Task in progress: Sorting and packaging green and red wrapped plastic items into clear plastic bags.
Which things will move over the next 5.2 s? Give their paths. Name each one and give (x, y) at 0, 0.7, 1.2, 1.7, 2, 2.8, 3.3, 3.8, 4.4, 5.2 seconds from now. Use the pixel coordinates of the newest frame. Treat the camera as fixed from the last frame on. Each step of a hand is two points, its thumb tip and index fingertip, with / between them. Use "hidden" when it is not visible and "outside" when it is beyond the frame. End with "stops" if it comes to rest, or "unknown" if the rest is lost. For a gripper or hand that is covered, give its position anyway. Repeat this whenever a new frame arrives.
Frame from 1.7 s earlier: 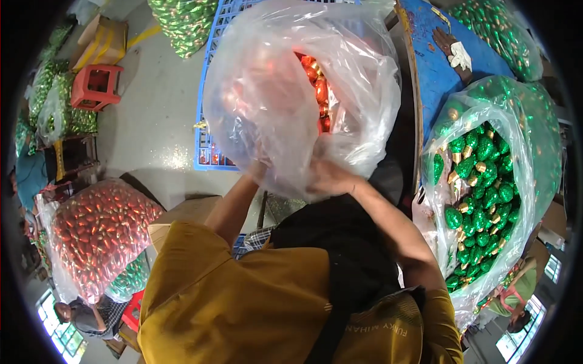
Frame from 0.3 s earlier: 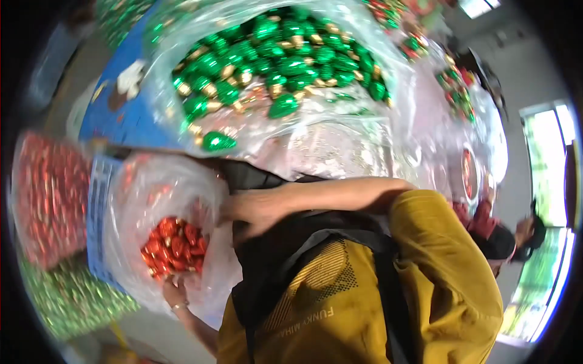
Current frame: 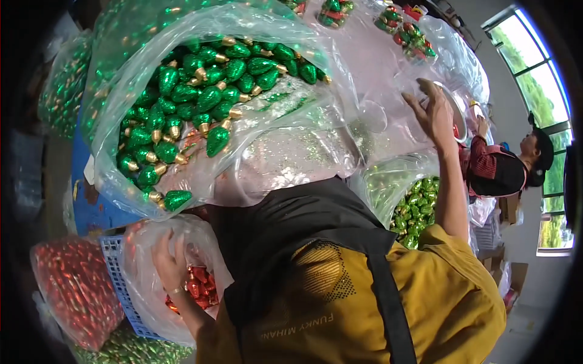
clear plastic bag of red ornaments: (173, 278) (188, 275) stops
clear plastic tub: (414, 96) (302, 162) (298, 155) (298, 155) (298, 155) (298, 155) (300, 157) (299, 159) (308, 160) (270, 161)
red bulb ornament: hidden hidden hidden (167, 265) (182, 187) (153, 158) (310, 133) (299, 160) (295, 163) (257, 164)
dark green bulb ornament: (176, 199) (176, 199) (176, 199) (176, 199) (191, 186) hidden hidden (281, 169) stops
lime green bulb ornament: hidden hidden hidden hidden hidden (387, 143) (330, 144) (275, 147) stops
left hand: (179, 238)/(170, 230) (184, 174)/(178, 175) (205, 265)/(193, 262) (176, 263)/(162, 256) (186, 196)/(177, 175) (162, 163)/(153, 136) (320, 155)/(318, 115) (289, 179)/(289, 168) (284, 174)/(291, 165) (224, 176)/(231, 165)
right hand: (406, 95)/(418, 80) (339, 167)/(331, 160) (342, 132)/(339, 122) (447, 200)/(441, 198) (402, 211)/(399, 210) (379, 154)/(390, 127) (337, 163)/(334, 142) (346, 161)/(344, 151) (307, 163)/(298, 155) (423, 215)/(420, 219)

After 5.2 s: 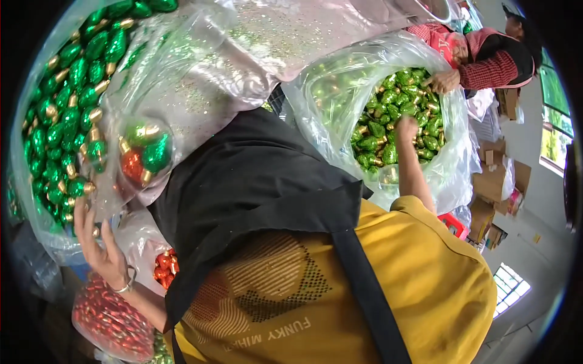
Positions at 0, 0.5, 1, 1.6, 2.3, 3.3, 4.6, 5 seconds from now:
red bulb ornament: hidden hidden hidden hidden (87, 215) (153, 160) (155, 176) (140, 157)
lime green bulb ornament: hidden hidden (383, 53) (284, 30) (147, 46) (115, 167) (112, 186) (128, 182)
dark green bulb ornament: hidden hidden hidden hidden (113, 33) (120, 162) hidden (113, 165)
left hand: (100, 220)/(98, 206) (98, 272)/(95, 267) (179, 249)/(180, 253) (194, 256)/(183, 257) (95, 225)/(62, 216) (173, 178)/(157, 162) (187, 202)/(163, 172) (167, 218)/(152, 198)
right hand: (403, 113)/(400, 119) (375, 100)/(382, 88) (401, 40)/(376, 32) (124, 44)/(116, 36) (128, 20)/(124, 18) (125, 147)/(121, 135) (117, 190)/(94, 168) (133, 175)/(115, 160)

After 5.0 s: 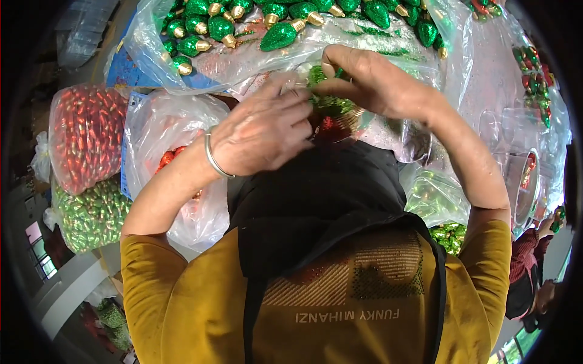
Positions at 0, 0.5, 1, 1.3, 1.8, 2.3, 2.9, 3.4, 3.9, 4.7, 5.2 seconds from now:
clear plastic tub: (328, 109) (328, 109) (328, 109) (328, 109) (328, 109) (328, 109) (328, 109) (328, 109) (328, 109) (325, 80) (334, 81)
lime green bulb ornament: (328, 96) (332, 100) (329, 93) (336, 94) (321, 62) stops
dark green bulb ornament: (339, 73) (330, 73) (328, 70) (334, 64) (333, 62) hidden hidden (352, 34) (355, 73) stops
left hand: (300, 149)/(317, 126) (309, 140)/(338, 105) (312, 136)/(335, 105) (322, 97)/(334, 76) (322, 59)/(325, 58) (315, 50)/(329, 28) (312, 35)/(333, 17) (329, 32)/(347, 19) (313, 32)/(336, 19) (298, 90)/(331, 48) (305, 76)/(343, 42)
right hand: (328, 96)/(338, 70) (369, 99)/(360, 90) (357, 74)/(357, 71) (361, 99)/(360, 85) (324, 85)/(345, 74) (324, 88)/(330, 67) (322, 79)/(321, 67) (339, 77)/(334, 68) (359, 102)/(359, 82) (467, 204)/(468, 201) (432, 205)/(430, 206)

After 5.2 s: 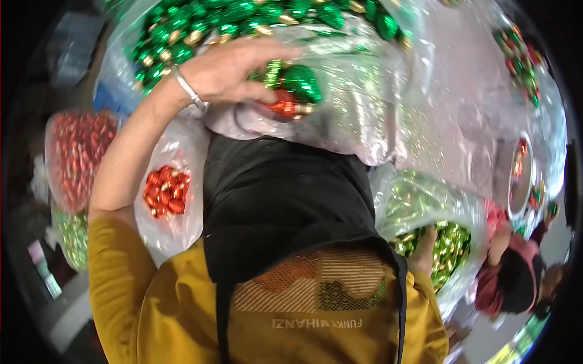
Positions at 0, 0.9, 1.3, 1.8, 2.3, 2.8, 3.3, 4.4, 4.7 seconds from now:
red bulb ornament: hidden hidden hidden hidden (149, 103) (220, 75) (291, 60) (275, 73) (277, 72)
dark green bulb ornament: hidden hidden (347, 15) (381, 38) (299, 148) (319, 150) (292, 48) (272, 97) (270, 108)
lime green bulb ornament: hidden (382, 193) (391, 162) (405, 91) (329, 144) (349, 140) (345, 74) (325, 89) (324, 97)
left hand: (255, 91)/(288, 52) (201, 181)/(200, 181) (203, 171)/(205, 172) (204, 173)/(203, 174) (154, 127)/(136, 97) (294, 73)/(314, 53) (285, 78)/(304, 46) (284, 66)/(293, 54) (283, 60)/(297, 56)
right hand: (427, 213)/(425, 214) (374, 190)/(376, 182) (338, 7)/outside (379, 48)/(382, 20) (311, 173)/(299, 122) (335, 173)/(311, 125) (316, 72)/(319, 17) (294, 107)/(278, 61) (280, 114)/(277, 78)

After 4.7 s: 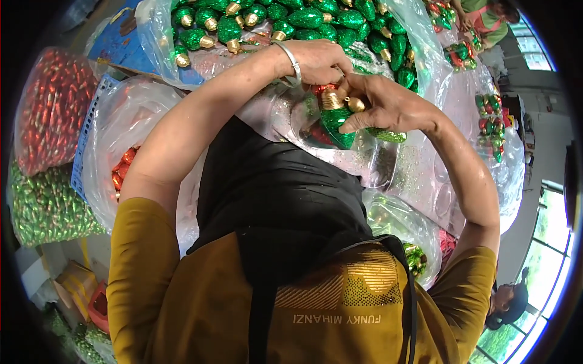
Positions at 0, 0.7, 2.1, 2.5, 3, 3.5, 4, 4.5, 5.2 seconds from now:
clear plastic tub: (330, 121) (330, 121) (330, 121) (330, 121) (330, 121) (330, 121) (330, 121) (360, 128) (472, 154)
red bulb ornament: (323, 89) hidden (353, 90) hidden hidden hidden hidden hidden hidden
dark green bulb ornament: (338, 124) (336, 120) (340, 119) (338, 126) (336, 135) (336, 135) (336, 135) (407, 131) (481, 133)
lime green bulb ornament: (383, 130) (387, 133) (373, 111) (369, 117) (364, 126) (358, 134) hidden hidden (483, 156)
left hand: (337, 82)/(344, 83) (336, 83)/(344, 80) (340, 102)/(357, 86) (336, 107)/(344, 103) (346, 122)/(360, 115) (333, 119)/(334, 114) (336, 118)/(337, 110) (353, 130)/(365, 99) (309, 83)/(319, 59)
right hand: (342, 131)/(341, 98) (345, 130)/(341, 102) (385, 71)/(382, 69) (363, 125)/(358, 107) (370, 146)/(356, 124) (364, 144)/(347, 136) (363, 139)/(349, 127) (366, 151)/(368, 132) (477, 167)/(481, 169)

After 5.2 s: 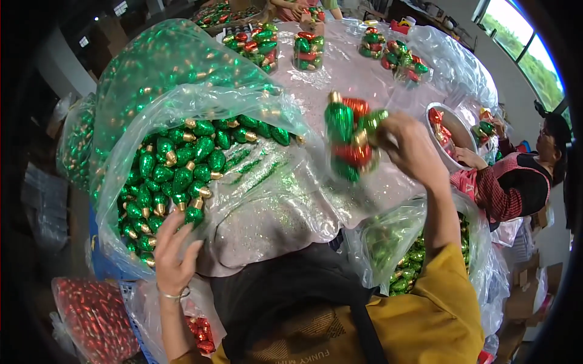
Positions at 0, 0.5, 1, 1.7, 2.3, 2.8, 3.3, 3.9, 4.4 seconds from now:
clear plastic tub: (353, 146) (308, 59) hidden hidden hidden hidden hidden hidden hidden
red bulb ornament: hidden hidden hidden hidden (156, 273) (156, 188) (136, 198) (151, 199) (141, 211)
lime green bulb ornament: hidden hidden hidden hidden hidden hidden hidden (365, 236) (315, 243)
left hand: (197, 244)/(189, 226) (153, 308)/(148, 304) (187, 331)/(188, 332) (233, 330)/(230, 331) (159, 286)/(155, 285) (157, 195)/(156, 198) (137, 216)/(138, 213) (149, 223)/(151, 214) (140, 235)/(146, 221)
right hand: (377, 140)/(384, 135) (322, 60)/(327, 56) (364, 139)/(366, 128) (263, 207)/(248, 187) (332, 181)/(329, 169) (438, 260)/(437, 262) (405, 273)/(411, 263) (374, 215)/(367, 225) (321, 237)/(311, 231)

